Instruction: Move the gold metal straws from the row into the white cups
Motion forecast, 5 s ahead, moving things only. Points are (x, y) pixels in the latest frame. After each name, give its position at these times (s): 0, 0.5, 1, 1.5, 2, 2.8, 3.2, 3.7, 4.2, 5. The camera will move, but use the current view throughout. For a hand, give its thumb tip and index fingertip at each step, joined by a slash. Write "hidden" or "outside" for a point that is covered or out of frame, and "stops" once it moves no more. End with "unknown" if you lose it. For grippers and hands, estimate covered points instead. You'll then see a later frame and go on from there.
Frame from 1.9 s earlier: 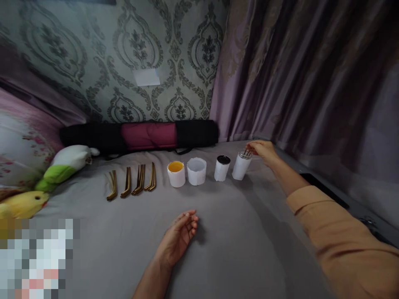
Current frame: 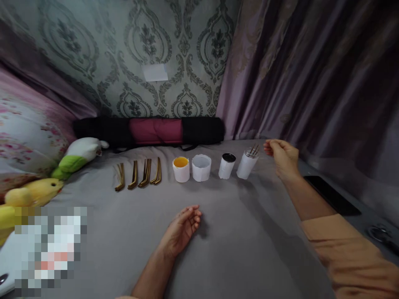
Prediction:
left hand: (194, 209)/(198, 207) (192, 208)/(196, 207) (192, 208)/(195, 208) (192, 209)/(194, 209) (192, 209)/(194, 209) (192, 208)/(195, 209) (190, 205)/(192, 205) (176, 193)/(177, 195) (164, 182)/(165, 184) (157, 181)/(157, 177)
right hand: (271, 141)/(267, 142) (262, 151)/(258, 154) (244, 163)/(241, 166) (221, 174)/(218, 178) (210, 182)/(207, 187) (208, 188)/(206, 192) stops

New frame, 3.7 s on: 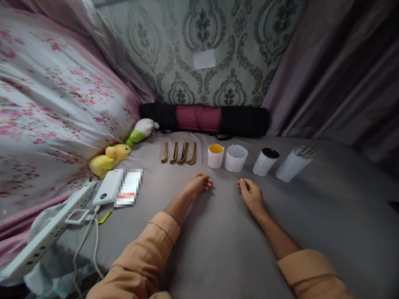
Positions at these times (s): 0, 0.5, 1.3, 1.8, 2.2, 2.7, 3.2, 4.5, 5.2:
left hand: (209, 176)/(210, 177) (199, 164)/(200, 166) (193, 162)/(193, 159) (193, 162)/(195, 158) (193, 162)/(195, 160) (194, 162)/(195, 160) stops

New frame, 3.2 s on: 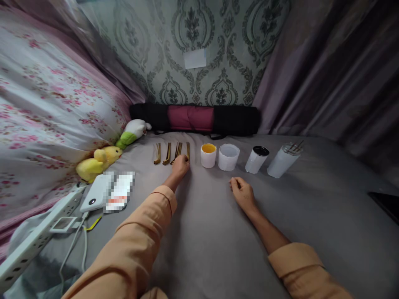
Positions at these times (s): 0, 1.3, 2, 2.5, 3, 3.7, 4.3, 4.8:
gold metal straw: hidden hidden (188, 152) (188, 152) (189, 153) (192, 156) (194, 160) (195, 160)
left hand: (187, 161)/(189, 160) (188, 160)/(189, 160) (188, 160)/(187, 160) (189, 158)/(189, 158) (192, 159)/(192, 159) (198, 167)/(199, 164) (201, 171)/(203, 169) (203, 174)/(205, 170)

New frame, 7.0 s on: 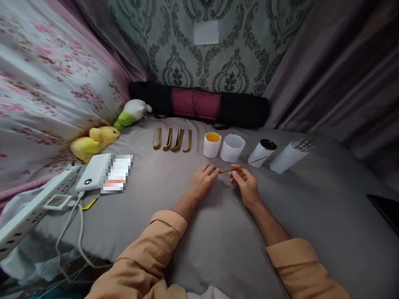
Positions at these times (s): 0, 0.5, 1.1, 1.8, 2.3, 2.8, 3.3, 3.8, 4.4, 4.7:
right hand: (234, 172)/(232, 166) (237, 170)/(233, 167) (240, 169)/(236, 168) (242, 169)/(237, 168) (240, 170)/(236, 169) (240, 170)/(235, 169) (239, 170)/(235, 170) (246, 168)/(240, 168) (263, 167)/(254, 167) (269, 168)/(259, 167)

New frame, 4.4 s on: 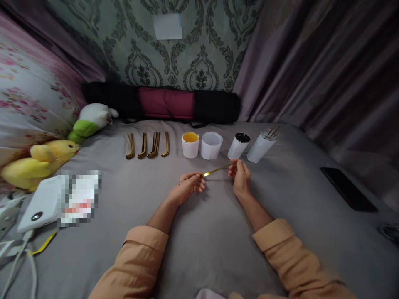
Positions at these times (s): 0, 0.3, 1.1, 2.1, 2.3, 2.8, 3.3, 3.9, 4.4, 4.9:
gold metal straw: (220, 169) (220, 168) (220, 169) (219, 170) (221, 170) (247, 166) (275, 156) (309, 134) (314, 125) (302, 127)
left hand: (202, 175)/(204, 175) (202, 175)/(204, 175) (201, 175)/(204, 175) (198, 175)/(202, 176) (198, 175)/(202, 175) (195, 174)/(199, 172) stops
right hand: (240, 160)/(232, 161) (245, 160)/(236, 161) (244, 161)/(237, 162) (245, 163)/(240, 163) (247, 161)/(242, 162) (279, 157)/(272, 159) (319, 145)/(309, 148) (374, 119)/(359, 120) (376, 107)/(357, 109) (352, 102)/(338, 105)

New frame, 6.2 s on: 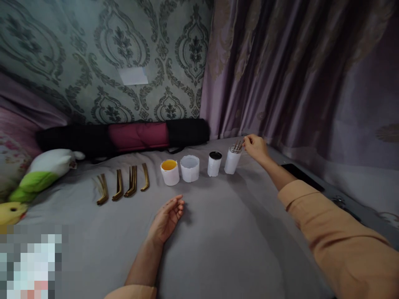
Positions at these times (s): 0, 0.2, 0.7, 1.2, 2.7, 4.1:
right hand: (245, 138)/(242, 141) (245, 139)/(241, 142) (243, 141)/(241, 141) (243, 143)/(242, 142) (250, 152)/(247, 152) (201, 182)/(199, 186)

